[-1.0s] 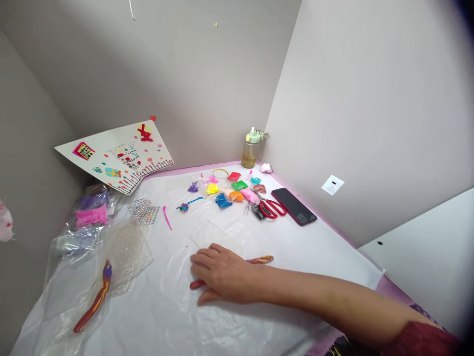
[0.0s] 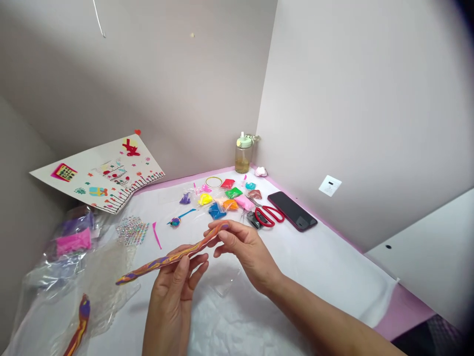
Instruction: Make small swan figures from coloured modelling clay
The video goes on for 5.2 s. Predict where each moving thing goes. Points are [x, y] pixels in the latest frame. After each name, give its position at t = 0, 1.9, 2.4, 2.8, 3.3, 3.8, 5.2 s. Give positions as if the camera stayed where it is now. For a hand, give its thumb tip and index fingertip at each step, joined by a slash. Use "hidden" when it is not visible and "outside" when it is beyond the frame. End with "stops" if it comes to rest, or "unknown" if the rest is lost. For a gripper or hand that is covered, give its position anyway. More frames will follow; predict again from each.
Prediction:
marbled red, yellow and purple clay piece: [174, 256] [163, 265] [168, 267] [172, 269] [182, 275] [189, 272] [200, 254]
left hand: [187, 255]/[190, 246] [185, 256]/[190, 253] [194, 261]/[199, 259] [198, 263]/[203, 260] [216, 268]/[216, 266] [218, 268]/[212, 260] [191, 257]/[176, 237]
right hand: [219, 232]/[209, 230] outside [204, 275]/[199, 262] [208, 268]/[209, 252] [215, 258]/[210, 249] [213, 263]/[209, 255] [215, 265]/[206, 250]

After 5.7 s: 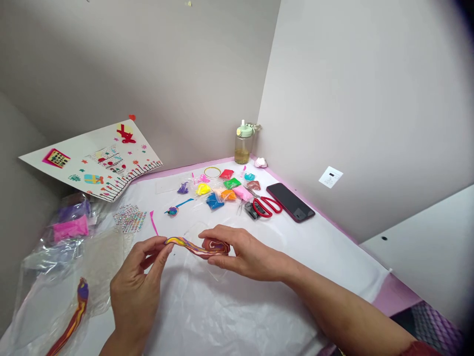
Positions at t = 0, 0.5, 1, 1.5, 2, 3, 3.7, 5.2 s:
marbled red, yellow and purple clay piece: [200, 249] [201, 258] [207, 259] [206, 261] [208, 255] [206, 257] [207, 257] [199, 255]
left hand: [171, 244]/[166, 239] [179, 246]/[174, 246] [181, 250]/[176, 231] [189, 255]/[183, 248] [183, 254]/[186, 242] [185, 248]/[185, 240] [196, 261]/[188, 245] [201, 256]/[194, 241]
right hand: [210, 262]/[197, 243] [213, 271]/[185, 250] [220, 272]/[192, 256] [215, 277]/[192, 255] [215, 267]/[194, 249] [211, 272]/[192, 258] [212, 274]/[207, 256] [205, 266]/[203, 254]

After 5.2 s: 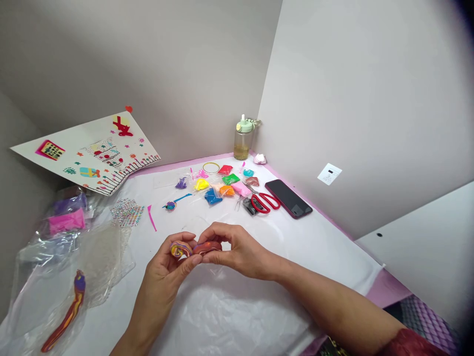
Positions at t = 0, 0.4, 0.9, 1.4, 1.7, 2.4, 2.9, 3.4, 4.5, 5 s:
marbled red, yellow and purple clay piece: [196, 249] [198, 245] [205, 258] [206, 249] [207, 249] [196, 246] [197, 242] [195, 260] [201, 253] [207, 259]
left hand: [197, 250]/[191, 235] [184, 242]/[183, 235] [198, 249]/[199, 241] [205, 250]/[199, 236] [206, 251]/[206, 245] [194, 243]/[189, 234] [196, 244]/[193, 236] [181, 243]/[183, 237] [193, 244]/[194, 235] [198, 248]/[196, 232]
right hand: [202, 260]/[200, 247] [204, 251]/[202, 239] [201, 270]/[200, 248] [201, 252]/[201, 244] [200, 250]/[200, 242] [203, 249]/[202, 234] [198, 266]/[195, 239] [200, 278]/[191, 256] [204, 246]/[195, 234] [202, 246]/[195, 242]

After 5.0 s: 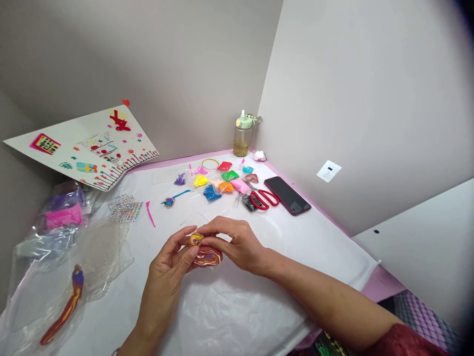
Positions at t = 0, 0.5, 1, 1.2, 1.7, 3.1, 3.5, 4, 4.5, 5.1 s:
marbled red, yellow and purple clay piece: [205, 254] [202, 247] [201, 259] [203, 258] [196, 245] [194, 235] [194, 238] [195, 238] [202, 248] [200, 251]
left hand: [197, 243]/[194, 228] [191, 241]/[188, 224] [194, 256]/[198, 243] [194, 259]/[197, 245] [184, 242]/[183, 227] [194, 243]/[185, 223] [199, 244]/[190, 227] [196, 243]/[191, 231] [199, 242]/[196, 234] [197, 248]/[192, 241]
right hand: [201, 241]/[194, 237] [199, 249]/[191, 238] [200, 259]/[199, 247] [201, 258]/[204, 248] [200, 248]/[199, 235] [198, 248]/[193, 230] [199, 246]/[198, 233] [198, 242]/[199, 242] [220, 216]/[222, 212] [251, 202]/[249, 199]

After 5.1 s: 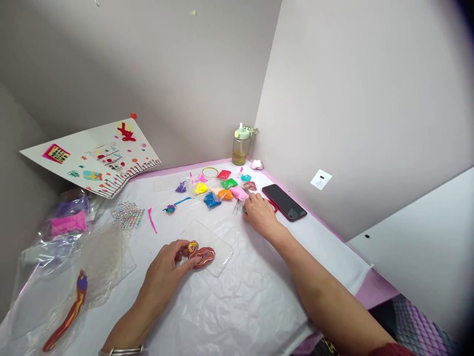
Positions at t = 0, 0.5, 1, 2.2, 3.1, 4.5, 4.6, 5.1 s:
marbled red, yellow and purple clay piece: [201, 256] [206, 254] [205, 254] [201, 242] [201, 244] [198, 248] stops
packet of black clay: [246, 210] [245, 209] hidden [236, 218] [236, 218] [203, 239] [202, 240] [197, 247]
left hand: [199, 253]/[193, 247] [200, 264]/[196, 241] [207, 259]/[195, 245] [198, 246]/[193, 237] [198, 245]/[192, 236] [188, 243]/[191, 239] [190, 244]/[190, 238] [189, 249]/[188, 251]
right hand: [250, 209]/[248, 206] [248, 212]/[246, 211] [216, 232]/[214, 220] [203, 249]/[200, 242] [201, 264]/[193, 236] [206, 248]/[193, 226] [205, 250]/[192, 229] [207, 249]/[187, 238]

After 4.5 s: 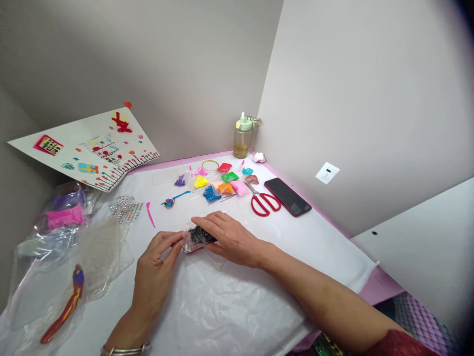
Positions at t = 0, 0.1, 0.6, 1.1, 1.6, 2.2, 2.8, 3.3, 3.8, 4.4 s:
packet of black clay: [201, 235] [200, 236] [194, 243] [211, 221] [225, 212] [232, 215] stops
left hand: [186, 239]/[189, 235] [187, 240]/[188, 234] [187, 245]/[187, 246] [178, 238]/[177, 240] [171, 230]/[173, 231] [167, 229]/[167, 231] [174, 234]/[173, 228] [180, 238]/[185, 232] [184, 240]/[185, 233] [183, 235]/[178, 225]
right hand: [204, 244]/[190, 221] [204, 245]/[190, 224] [205, 245]/[184, 234] [211, 227]/[202, 211] [218, 219]/[220, 210] [191, 255]/[192, 240] [192, 258]/[195, 240] [192, 260]/[195, 244] stops

